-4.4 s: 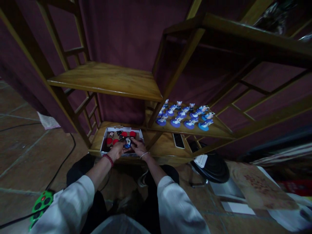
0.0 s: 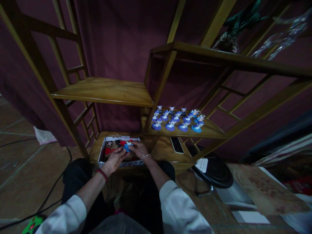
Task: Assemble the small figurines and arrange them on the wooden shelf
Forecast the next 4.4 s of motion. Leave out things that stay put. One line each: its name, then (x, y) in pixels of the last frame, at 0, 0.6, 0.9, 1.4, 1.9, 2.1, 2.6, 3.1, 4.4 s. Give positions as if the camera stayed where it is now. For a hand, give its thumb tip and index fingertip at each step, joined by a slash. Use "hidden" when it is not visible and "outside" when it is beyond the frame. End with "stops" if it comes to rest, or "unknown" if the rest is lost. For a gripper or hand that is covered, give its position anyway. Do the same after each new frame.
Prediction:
small white figurine with light blue round base: (128, 146) (128, 145) (126, 146) (127, 146) (131, 146) (132, 147) (141, 152) (150, 153) (172, 155)
left hand: (127, 150)/(127, 147) (128, 150)/(127, 146) (128, 150)/(124, 145) (128, 153)/(124, 146) (129, 152)/(126, 148) (130, 151)/(126, 148) (140, 157)/(139, 150) (150, 159)/(149, 150) (172, 159)/(171, 154)
right hand: (129, 147)/(129, 145) (130, 147)/(130, 142) (129, 147)/(130, 141) (128, 146)/(129, 140) (131, 149)/(132, 141) (132, 149)/(132, 143) (142, 154)/(139, 147) (150, 157)/(148, 148) (172, 158)/(169, 148)

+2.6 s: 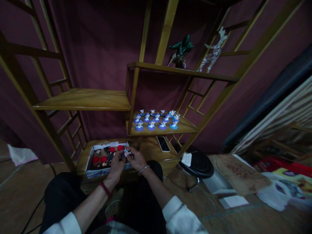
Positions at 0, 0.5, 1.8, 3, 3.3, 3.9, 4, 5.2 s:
small white figurine with light blue round base: (127, 153) (134, 153) (152, 150) (189, 139) (192, 134) (190, 128) (190, 128) (185, 124)
left hand: (126, 158)/(125, 152) (134, 158)/(133, 151) (151, 154)/(151, 149) (186, 143)/(187, 140) (190, 139)/(190, 135) (192, 134)/(191, 129) (191, 134)/(190, 129) (195, 135)/(187, 128)
right hand: (127, 155)/(124, 149) (135, 156)/(133, 149) (151, 153)/(149, 145) (188, 144)/(188, 134) (190, 140)/(192, 129) (189, 133)/(189, 123) (188, 133)/(188, 123) (186, 128)/(182, 120)

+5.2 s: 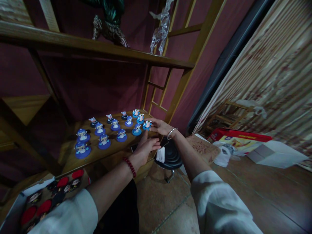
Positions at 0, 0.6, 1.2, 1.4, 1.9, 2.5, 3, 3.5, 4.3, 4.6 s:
left hand: (157, 139)/(150, 130) (155, 143)/(145, 130) (154, 144)/(145, 130) (155, 145)/(146, 130) (155, 147)/(145, 131) stops

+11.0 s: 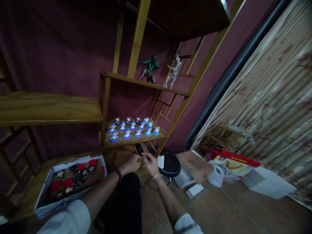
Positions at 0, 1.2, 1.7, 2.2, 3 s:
right hand: (143, 156)/(141, 155) (84, 185)/(81, 181) (81, 185)/(81, 182) (79, 189)/(79, 183) (75, 186)/(75, 180)

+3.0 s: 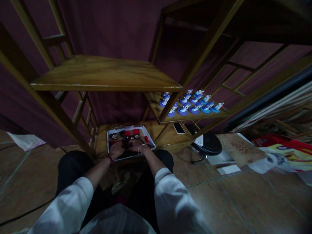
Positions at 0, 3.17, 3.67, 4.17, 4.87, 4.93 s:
right hand: (129, 150)/(128, 145) (122, 140)/(121, 138) unknown

